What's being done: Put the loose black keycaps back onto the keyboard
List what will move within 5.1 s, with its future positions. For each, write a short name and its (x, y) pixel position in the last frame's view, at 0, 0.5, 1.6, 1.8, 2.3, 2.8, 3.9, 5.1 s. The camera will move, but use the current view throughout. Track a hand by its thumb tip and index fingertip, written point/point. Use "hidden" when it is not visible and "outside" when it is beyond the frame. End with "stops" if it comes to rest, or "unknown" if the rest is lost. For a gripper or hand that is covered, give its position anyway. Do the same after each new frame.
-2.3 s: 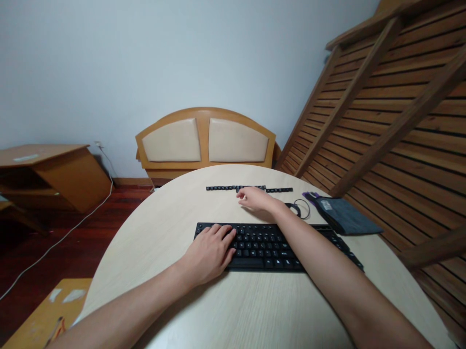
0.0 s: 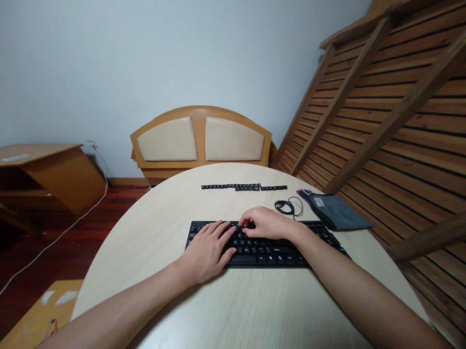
black keycap: (237, 190) (237, 190) (237, 190) (237, 190) (233, 196) (244, 218) (244, 228) (243, 230)
right hand: (245, 231)/(239, 229) (244, 229)/(240, 230) (245, 199)/(241, 194) (242, 196)/(236, 186) (236, 198)/(232, 197) (248, 221)/(240, 216) (249, 231)/(241, 228) (247, 229)/(241, 230)

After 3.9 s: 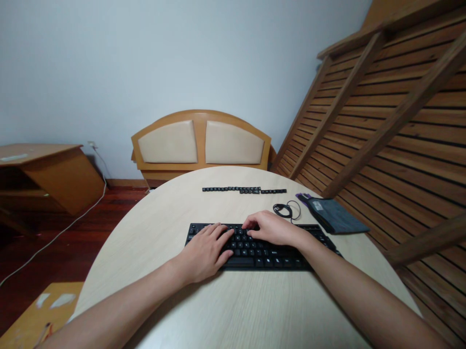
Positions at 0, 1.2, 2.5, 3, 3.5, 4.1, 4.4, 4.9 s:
black keycap: (241, 192) (241, 192) (245, 191) (243, 195) (247, 221) (246, 233) (247, 233) hidden
left hand: (233, 252)/(235, 232) (233, 252)/(235, 232) (243, 201)/(243, 194) (246, 202)/(245, 196) (245, 222)/(248, 220) (244, 235)/(248, 235) stops
right hand: (250, 233)/(242, 231) (248, 232)/(242, 233) (258, 265)/(249, 232) (258, 266)/(249, 230) (254, 265)/(247, 227) stops

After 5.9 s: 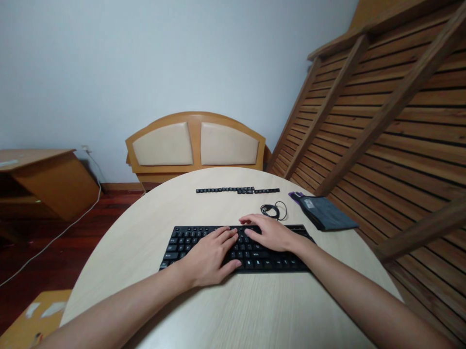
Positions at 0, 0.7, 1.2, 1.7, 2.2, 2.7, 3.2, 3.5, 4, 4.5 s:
black keycap: (240, 192) (239, 191) (238, 203) (240, 229) (241, 231) (242, 231) hidden hidden hidden hidden
left hand: (240, 263)/(240, 236) (243, 265)/(238, 233) (243, 265)/(239, 233) (242, 264)/(239, 233) (242, 265)/(240, 233) (242, 265)/(243, 232) (248, 276)/(248, 238) stops
right hand: (246, 230)/(239, 221) (241, 196)/(238, 191) (240, 203)/(236, 202) (245, 233)/(238, 231) (244, 234)/(238, 233) (244, 232)/(240, 233) (252, 218)/(246, 210) (254, 207)/(250, 199) (247, 195)/(246, 190) (244, 198)/(245, 196)

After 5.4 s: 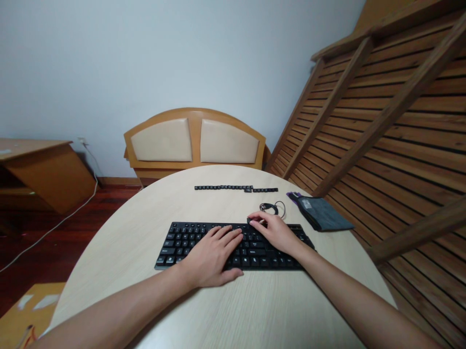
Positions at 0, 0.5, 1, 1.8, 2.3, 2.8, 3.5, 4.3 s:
black keyboard: (242, 245) (242, 245) (242, 245) (242, 245) (242, 245) (242, 245) (232, 245) (229, 245)
black keycap: (249, 220) (247, 226) (244, 230) (244, 232) hidden hidden hidden hidden
black keycap: (247, 191) (247, 191) (247, 191) (247, 191) (247, 191) (247, 191) (241, 215) (242, 229)
left hand: (242, 275)/(244, 236) (241, 277)/(244, 237) (241, 276)/(244, 238) (241, 276)/(244, 237) (242, 276)/(243, 237) (243, 275)/(244, 238) (226, 271)/(233, 234) (227, 272)/(236, 235)
right hand: (251, 221)/(247, 219) (248, 227)/(245, 226) (247, 232)/(243, 230) (245, 232)/(244, 232) (247, 215)/(248, 216) (249, 192)/(247, 190) (243, 216)/(239, 215) (244, 232)/(240, 230)

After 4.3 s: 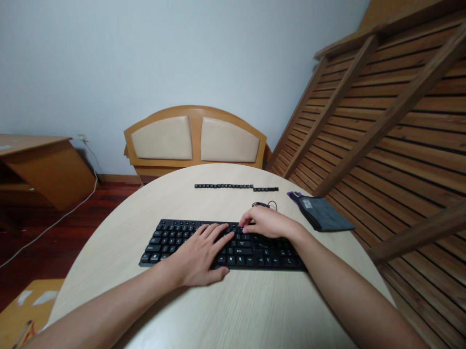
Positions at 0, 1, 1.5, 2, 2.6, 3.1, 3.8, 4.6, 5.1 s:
black keycap: (255, 190) (255, 190) (255, 190) (255, 190) (253, 188) (250, 204) (249, 230) (247, 232) (247, 233)
left hand: (226, 271)/(236, 234) (226, 270)/(235, 234) (226, 270)/(235, 234) (226, 271)/(234, 234) (226, 271)/(234, 234) (228, 274)/(224, 237) (232, 276)/(238, 236) (232, 276)/(239, 236) unknown
right hand: (244, 231)/(240, 229) (244, 230)/(241, 231) (243, 233)/(240, 233) (260, 194)/(256, 190) (257, 192)/(255, 190) (253, 207)/(252, 208) (249, 232)/(248, 232) stops

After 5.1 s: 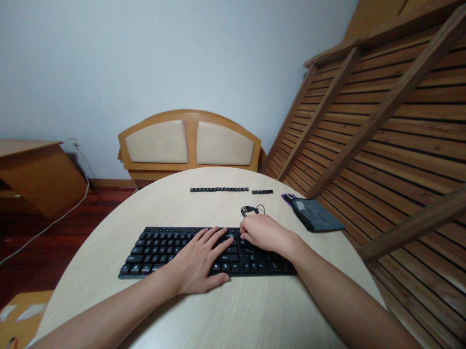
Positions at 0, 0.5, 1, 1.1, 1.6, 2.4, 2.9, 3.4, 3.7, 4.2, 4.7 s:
black keycap: (253, 192) (253, 192) (253, 192) (253, 192) (253, 192) (250, 230) (248, 232) stops
right hand: (243, 234)/(243, 236) (244, 229)/(243, 232) (259, 193)/(256, 188) (258, 193)/(255, 188) (255, 194)/(254, 193) (251, 234)/(250, 234) (250, 236)/(250, 236) (249, 234)/(249, 235) (249, 237)/(249, 235) (250, 236)/(250, 237) (249, 229)/(249, 231)

